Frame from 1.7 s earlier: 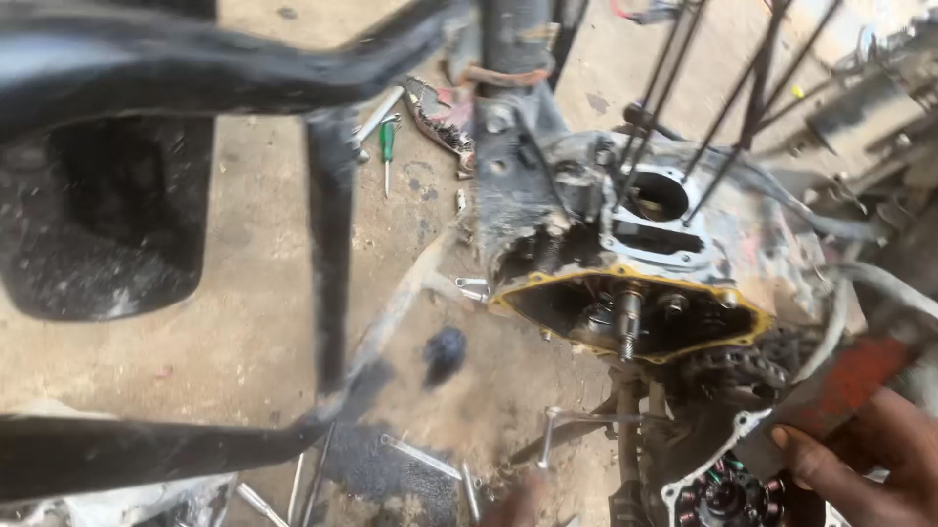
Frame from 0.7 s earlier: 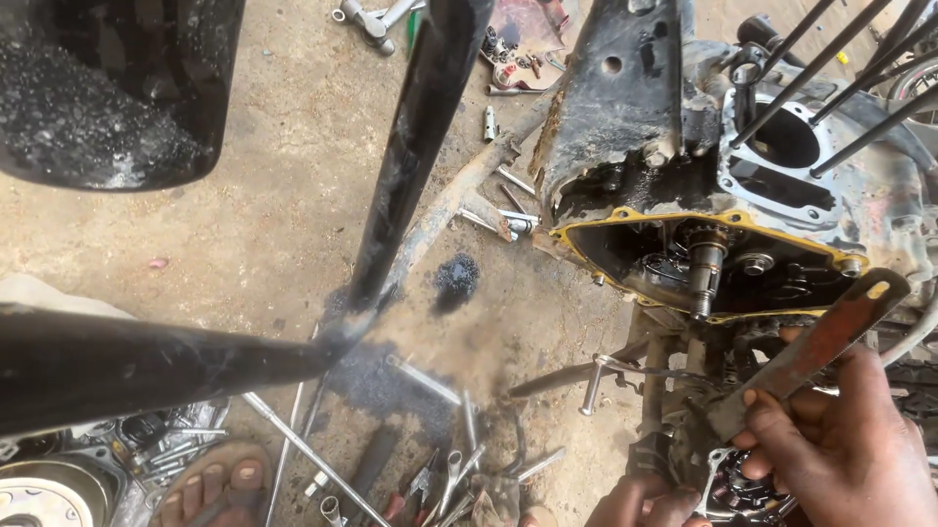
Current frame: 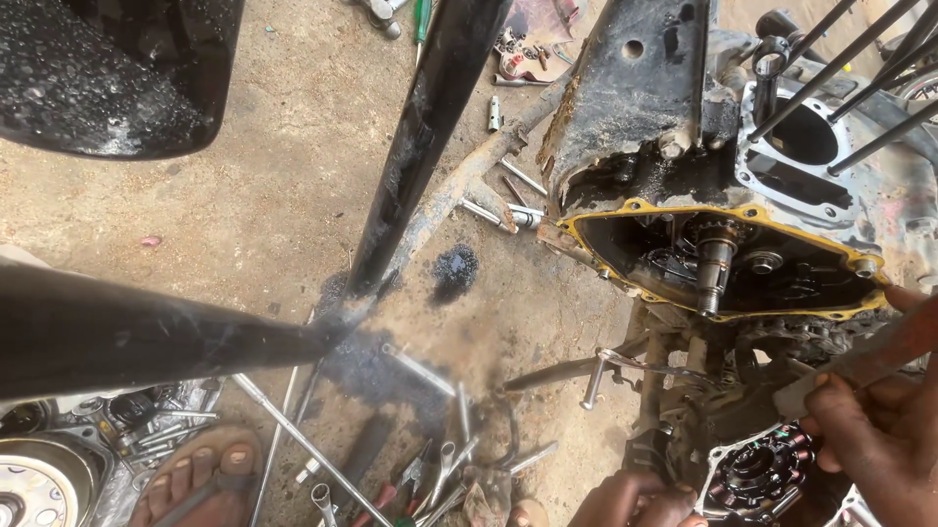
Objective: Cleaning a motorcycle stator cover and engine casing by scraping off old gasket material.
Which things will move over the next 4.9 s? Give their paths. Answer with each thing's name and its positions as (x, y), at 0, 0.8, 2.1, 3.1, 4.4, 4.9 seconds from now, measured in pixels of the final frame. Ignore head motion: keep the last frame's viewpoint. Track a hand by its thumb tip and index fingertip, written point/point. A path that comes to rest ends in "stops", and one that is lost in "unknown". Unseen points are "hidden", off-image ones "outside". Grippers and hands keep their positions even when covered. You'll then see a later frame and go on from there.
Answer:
red flat metal scraper blade: (872, 359) (816, 392) (781, 386) (783, 422) hidden (806, 446)
stator cover with copper coils: (762, 476) (728, 482) (704, 488) (713, 464) (711, 466) (768, 459)
left hand: (705, 516)/(684, 503) (691, 500)/(672, 492) (684, 497)/(665, 482) (673, 486)/(663, 473) (662, 459)/(648, 439) (569, 428)/(547, 367)
right hand: (836, 384)/(898, 312) (786, 413)/(818, 362) (760, 410)/(761, 384) (756, 424)/(757, 420) unknown

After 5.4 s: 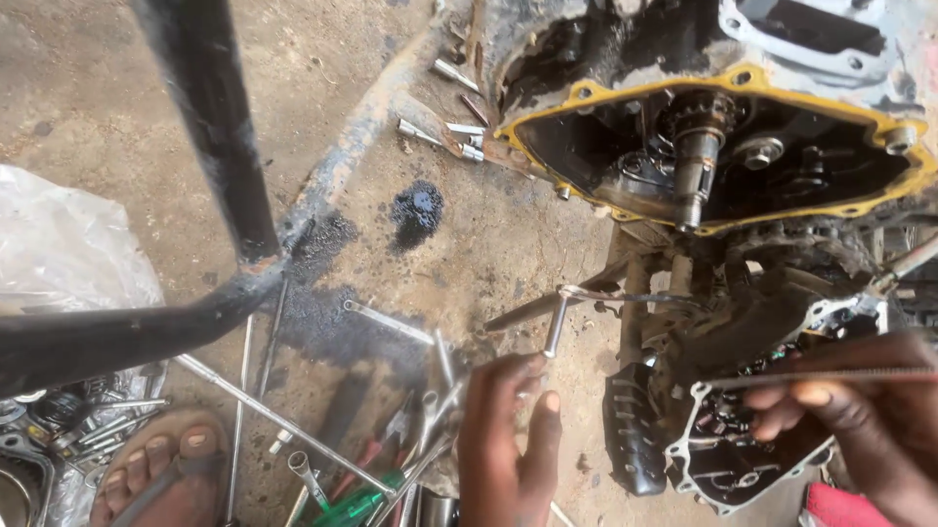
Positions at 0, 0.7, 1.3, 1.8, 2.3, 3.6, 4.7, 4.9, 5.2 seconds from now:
red flat metal scraper blade: (835, 378) (799, 376) (714, 482) (714, 526) outside outside (858, 430) (914, 419) (859, 432)
stator cover with copper coils: (769, 425) (769, 425) (769, 425) (769, 425) (769, 440) (712, 435) (719, 397) (726, 386) (744, 411)
small grey gasket scrap: (528, 391) (544, 363) (568, 379) (579, 394) hidden hidden hidden hidden hidden
left hand: (548, 402)/(539, 362) (561, 409)/(545, 385) (575, 420)/(554, 385) (572, 433)/(557, 412) (784, 485)/(715, 348) (758, 446)/(704, 363) (671, 412)/(661, 349) (672, 410)/(661, 348) (747, 439)/(715, 364)
right hand: (805, 387)/(785, 388) (773, 404)/(764, 392) (732, 481)/(705, 480) outside/(703, 504) (924, 466)/(897, 450) (898, 422)/outside (806, 431)/(816, 413) (820, 431)/(842, 404) (815, 429)/(834, 407)

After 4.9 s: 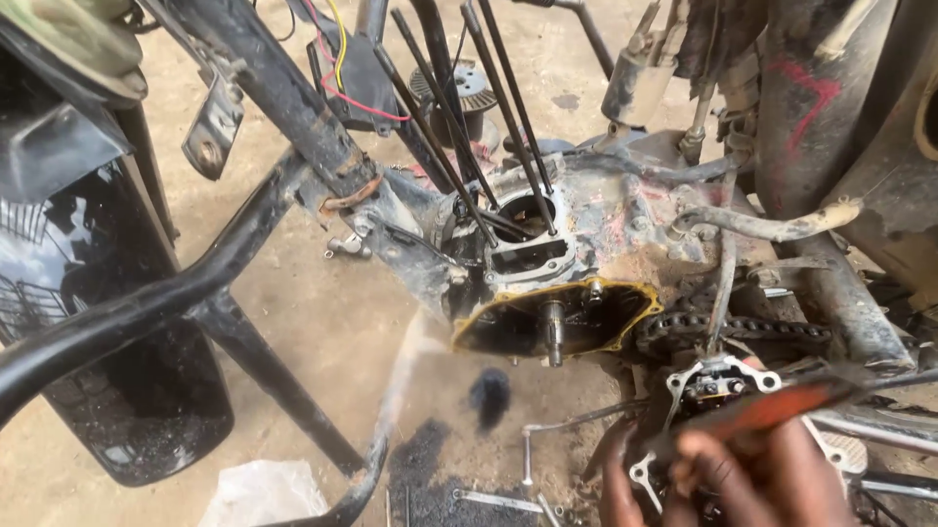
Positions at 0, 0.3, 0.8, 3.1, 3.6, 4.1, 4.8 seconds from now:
red flat metal scraper blade: (762, 411) (735, 438) (731, 448) (804, 373) (684, 258) (710, 252) (650, 303)
stator cover with copper coils: (725, 439) (724, 454) (709, 462) hidden (733, 471) stops
left hand: (651, 479)/(619, 432) (677, 479)/(629, 430) (661, 492)/(618, 432) unknown
right hand: (700, 449)/(717, 421) (698, 450)/(712, 427) (705, 455)/(717, 431) (760, 389)/(763, 373) (699, 330)/(711, 321) (703, 318)/(711, 275) (679, 364)/(690, 346)

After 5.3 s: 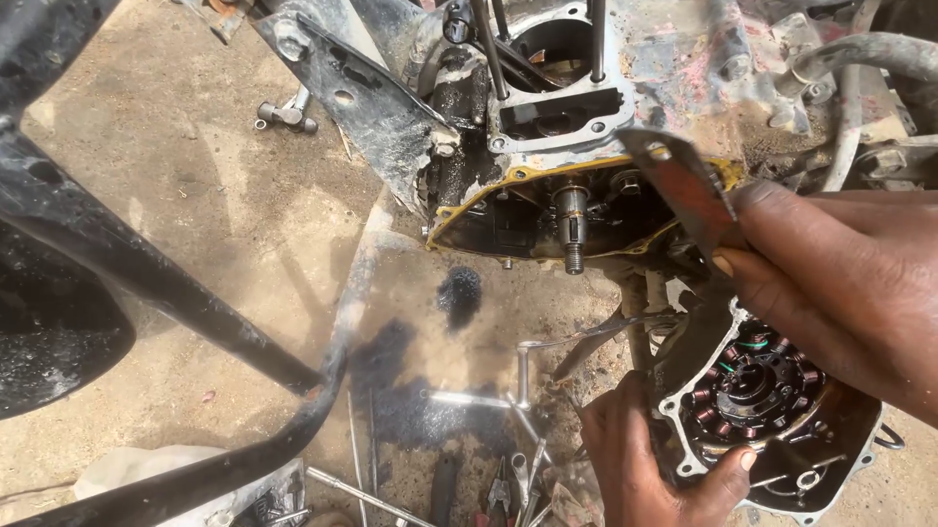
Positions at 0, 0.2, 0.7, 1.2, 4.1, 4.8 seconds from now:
red flat metal scraper blade: (686, 198) (669, 214) (657, 246) (771, 180) (659, 315) (800, 262)
stator cover with copper coils: (765, 403) (764, 403) (765, 408) (781, 405) (770, 404) (785, 397)
left hand: (743, 454)/(649, 364) (747, 449)/(649, 361) (743, 449)/(661, 362) (737, 457)/(665, 366) (707, 437)/(639, 350) (726, 446)/(653, 354)
right hand: (736, 284)/(740, 270) (710, 296)/(720, 269) (715, 313)/(692, 252) (761, 271)/(758, 228) (731, 314)/(711, 268) unknown

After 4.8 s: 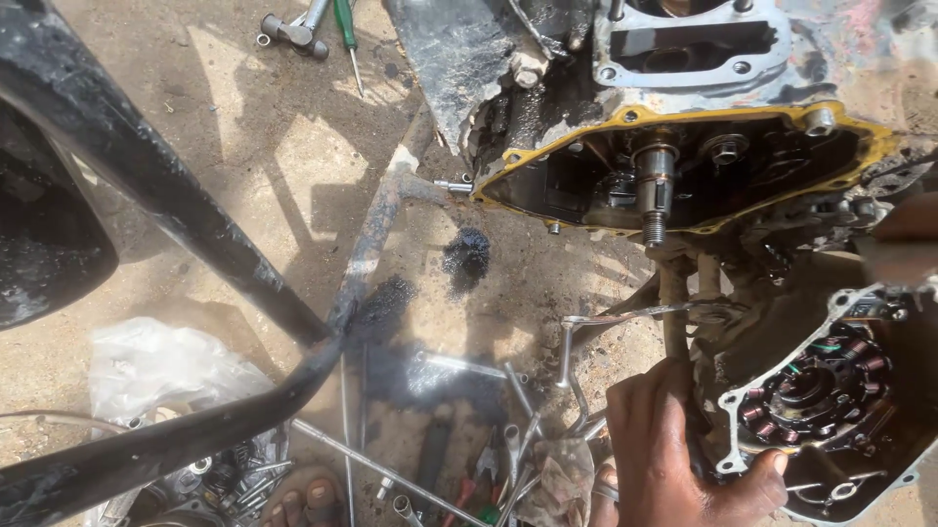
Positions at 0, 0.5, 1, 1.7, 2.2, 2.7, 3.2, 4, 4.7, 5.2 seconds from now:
red flat metal scraper blade: (892, 268) outside hidden hidden outside (760, 486) (747, 449) (691, 386) (733, 444) (705, 463)
stator cover with copper coils: (824, 405) (793, 403) (920, 409) outside (843, 343) stops
left hand: (779, 463)/(703, 356) (802, 466)/(733, 356) outside outside unknown

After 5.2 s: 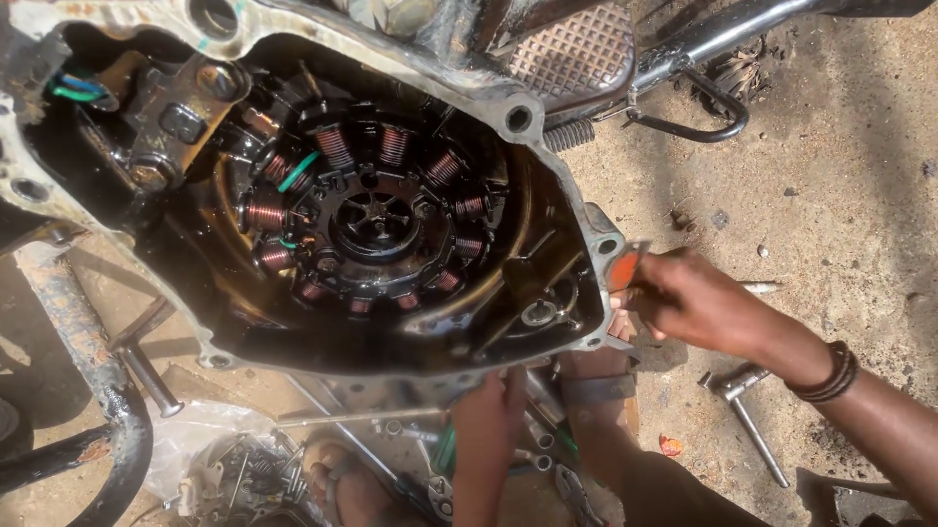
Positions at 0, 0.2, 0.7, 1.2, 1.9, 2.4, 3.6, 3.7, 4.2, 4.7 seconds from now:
red flat metal scraper blade: (623, 272) (639, 233) (675, 249) (848, 222) (523, 270) (541, 264) (591, 251) (579, 244) (550, 210) hidden
stator cover with copper coils: (344, 205) (344, 205) (344, 205) (344, 205) (254, 230) (268, 232) (298, 240) (294, 241) (292, 236) (342, 198)
left hand: (520, 372)/(507, 379) (521, 367)/(505, 378) (586, 326)/(578, 305) (417, 384)/(427, 370) (260, 305)/outside (241, 344)/(43, 408) (244, 346)/(101, 371) (238, 350)/(96, 377) (241, 349)/(117, 371) (431, 289)/(374, 281)
right hand: (626, 305)/(608, 282) (624, 267)/(628, 265) (654, 265)/(646, 269) (882, 221)/(854, 236) (525, 406)/(491, 379) (557, 393)/(526, 358) (607, 349)/(584, 332) (594, 354)/(562, 335) (612, 354)/(553, 316) (856, 341)/(849, 304)

